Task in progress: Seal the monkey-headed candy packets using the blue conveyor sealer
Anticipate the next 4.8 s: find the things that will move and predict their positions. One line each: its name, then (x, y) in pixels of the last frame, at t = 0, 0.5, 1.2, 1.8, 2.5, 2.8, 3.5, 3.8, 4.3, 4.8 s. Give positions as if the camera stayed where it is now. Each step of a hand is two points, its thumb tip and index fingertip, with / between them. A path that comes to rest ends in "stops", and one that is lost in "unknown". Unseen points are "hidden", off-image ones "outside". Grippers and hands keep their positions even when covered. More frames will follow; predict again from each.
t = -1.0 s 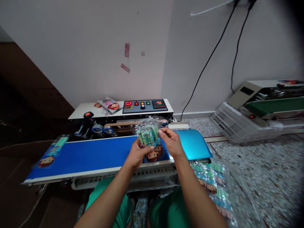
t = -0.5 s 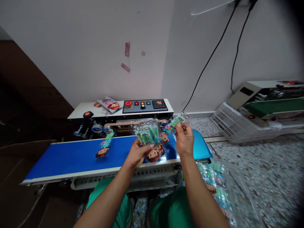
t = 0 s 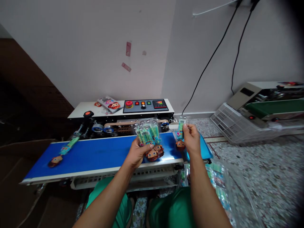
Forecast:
monkey-headed candy packet: (181, 134) (168, 137) (117, 145) (117, 145) hidden hidden hidden hidden hidden hidden
monkey-headed candy packet: hidden hidden (167, 130) (177, 137) (137, 142) (113, 145) (113, 145) hidden hidden hidden
monkey-headed candy packet: hidden hidden hidden hidden (166, 130) (180, 132) (144, 139) (127, 143) stops
monkey-headed candy packet: hidden hidden hidden hidden hidden hidden hidden (179, 131) (167, 137) (133, 141)
right hand: (185, 125)/(183, 127) (171, 127)/(171, 126) (170, 130)/(172, 132) (180, 129)/(180, 132) (164, 131)/(163, 129) (183, 126)/(182, 125) (164, 130)/(159, 128) (184, 126)/(180, 126) (173, 129)/(171, 129) (165, 130)/(163, 128)

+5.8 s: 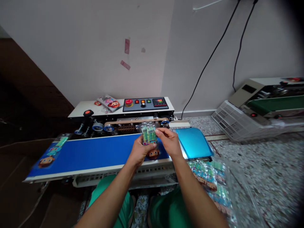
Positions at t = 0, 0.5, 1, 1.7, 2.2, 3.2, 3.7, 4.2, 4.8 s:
monkey-headed candy packet: (151, 137) (113, 144) (113, 144) hidden hidden hidden hidden hidden hidden
monkey-headed candy packet: hidden (179, 137) (163, 138) (110, 144) (110, 144) hidden hidden hidden hidden
monkey-headed candy packet: hidden hidden hidden (163, 130) (175, 137) (111, 144) (111, 144) hidden hidden
monkey-headed candy packet: hidden hidden hidden (150, 141) (149, 141) (179, 136) (151, 156) stops
bunch of monkey-headed candy packets: hidden hidden hidden hidden hidden hidden hidden (229, 188) (222, 174)
left hand: (158, 144)/(153, 137) (156, 140)/(153, 137) (158, 142)/(155, 138) (159, 142)/(158, 139) (158, 142)/(156, 138) (155, 138)/(153, 128) (163, 147)/(162, 137) outside/(223, 211) (213, 205)/(213, 195)
right hand: (158, 131)/(156, 129) (185, 127)/(184, 128) (167, 125)/(167, 122) (173, 126)/(168, 127) (180, 129)/(178, 130) (184, 128)/(182, 130) (195, 127)/(191, 125) unknown

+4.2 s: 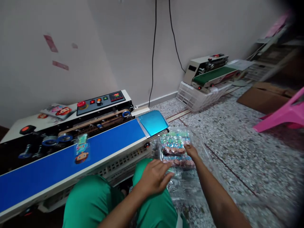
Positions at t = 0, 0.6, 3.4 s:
bunch of monkey-headed candy packets: (174, 146) (172, 138) (164, 138)
left hand: (171, 175)/(172, 162) (166, 162)/(166, 155) (163, 161)/(164, 157)

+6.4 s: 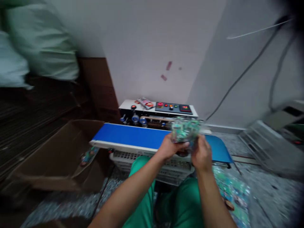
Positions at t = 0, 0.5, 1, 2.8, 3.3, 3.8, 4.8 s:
bunch of monkey-headed candy packets: (184, 133) (183, 123) (173, 123) hidden (163, 122) (166, 123) (173, 127)
monkey-headed candy packet: hidden hidden (206, 127) (199, 137) (181, 134) (181, 134) hidden
monkey-headed candy packet: hidden hidden hidden hidden hidden (185, 126) (191, 135)
left hand: (193, 146)/(188, 138) (189, 128)/(186, 125) (180, 128)/(177, 126) unknown

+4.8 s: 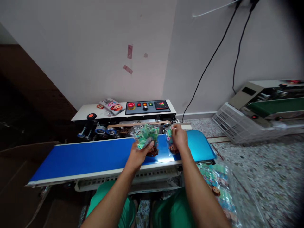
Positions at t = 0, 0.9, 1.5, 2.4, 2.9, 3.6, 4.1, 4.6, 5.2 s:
bunch of monkey-headed candy packets: (147, 137) (154, 140) (161, 143) (153, 141) (150, 139) (148, 138) (147, 135) (144, 136) (148, 138)
monkey-headed candy packet: (171, 139) (106, 150) (106, 150) hidden hidden hidden hidden hidden hidden
monkey-headed candy packet: hidden hidden (184, 134) (177, 138) (149, 142) (92, 150) (92, 150) hidden hidden
monkey-headed candy packet: hidden hidden hidden hidden (159, 135) (181, 137) (155, 141) (121, 147) (121, 147)
monkey-headed candy packet: hidden hidden hidden hidden hidden hidden hidden (169, 134) (176, 134)
left hand: (154, 142)/(153, 139) (163, 147)/(159, 146) (169, 154)/(166, 149) (162, 147)/(159, 146) (159, 146)/(156, 141) (158, 143)/(154, 141) (157, 144)/(155, 140) (156, 141)/(152, 138) (158, 144)/(153, 141)
right hand: (174, 127)/(175, 127) (158, 143)/(159, 143) (195, 130)/(196, 131) (179, 128)/(180, 131) (165, 131)/(161, 129) (186, 129)/(185, 130) (161, 131)/(159, 128) (175, 131)/(172, 129) (180, 131)/(179, 131)

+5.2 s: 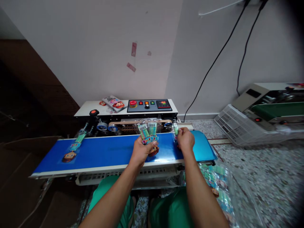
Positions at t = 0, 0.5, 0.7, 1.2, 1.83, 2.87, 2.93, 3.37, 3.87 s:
monkey-headed candy packet: (176, 133) (146, 140) (130, 144) (130, 144) hidden hidden hidden hidden hidden
monkey-headed candy packet: hidden (170, 131) (182, 136) (168, 138) (123, 143) hidden hidden hidden hidden
monkey-headed candy packet: hidden (147, 139) (148, 139) (153, 141) (183, 137) (163, 152) (163, 152) (163, 152) hidden
left hand: (158, 142)/(153, 139) (159, 142)/(157, 136) (160, 142)/(157, 136) (164, 146)/(161, 140) (166, 149)/(163, 139) outside/(231, 220) outside (223, 221)/(223, 216) (223, 219)/(224, 217)
right hand: (181, 130)/(180, 130) (178, 128)/(173, 129) (188, 128)/(184, 130) (171, 127)/(171, 127) (186, 131)/(183, 132) (232, 186)/(228, 188) (225, 188)/(223, 190) (212, 178)/(215, 183) unknown

